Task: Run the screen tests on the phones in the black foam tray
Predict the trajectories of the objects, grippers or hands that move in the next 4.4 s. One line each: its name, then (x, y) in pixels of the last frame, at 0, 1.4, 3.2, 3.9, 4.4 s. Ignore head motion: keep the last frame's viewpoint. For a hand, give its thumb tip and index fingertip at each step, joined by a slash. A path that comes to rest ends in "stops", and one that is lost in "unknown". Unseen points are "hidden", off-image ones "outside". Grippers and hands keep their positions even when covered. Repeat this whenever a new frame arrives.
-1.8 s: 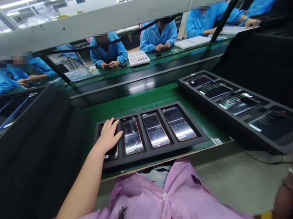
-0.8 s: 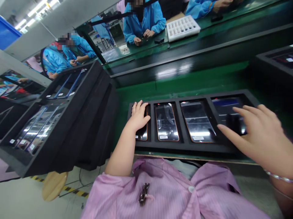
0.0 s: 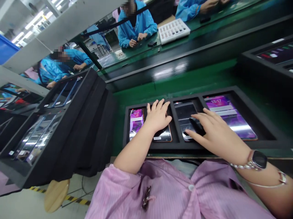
left hand: (167, 116)/(169, 103) (161, 132)/(154, 120) (164, 143)/(156, 129) (159, 133)/(151, 119) (169, 147)/(159, 123)
right hand: (189, 131)/(193, 116) (197, 129)/(197, 116) (200, 138)/(192, 127) (192, 139)/(191, 116) (189, 144)/(191, 119)

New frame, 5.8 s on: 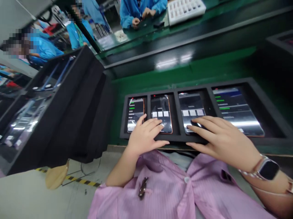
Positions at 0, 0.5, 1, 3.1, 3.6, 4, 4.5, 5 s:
left hand: (170, 143)/(164, 129) (170, 143)/(163, 129) (170, 143)/(163, 129) (140, 124)/(128, 110) (143, 134)/(133, 118) (149, 140)/(140, 125) stops

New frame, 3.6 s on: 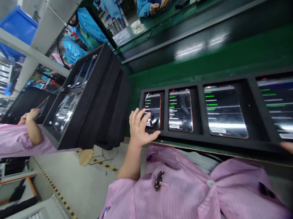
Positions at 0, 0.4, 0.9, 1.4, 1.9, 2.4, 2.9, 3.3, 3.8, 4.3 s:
left hand: (159, 130)/(149, 113) (166, 136)/(156, 121) (166, 137)/(156, 121) (167, 136)/(156, 121) (167, 136)/(156, 121) (166, 137)/(157, 121) (161, 121)/(155, 110) (160, 120)/(151, 106) (159, 120)/(152, 108) (158, 120)/(152, 109)

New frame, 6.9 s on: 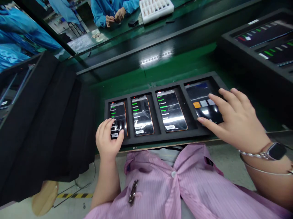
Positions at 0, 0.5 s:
right hand: (200, 118)/(210, 96) (209, 117)/(211, 110)

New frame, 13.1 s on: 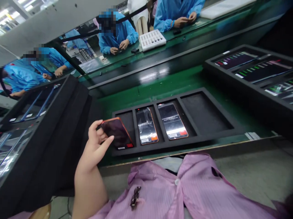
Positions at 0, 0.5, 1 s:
orange-edged smartphone: (118, 133) (107, 135) (95, 137)
orange-edged smartphone: hidden (209, 110) (198, 102)

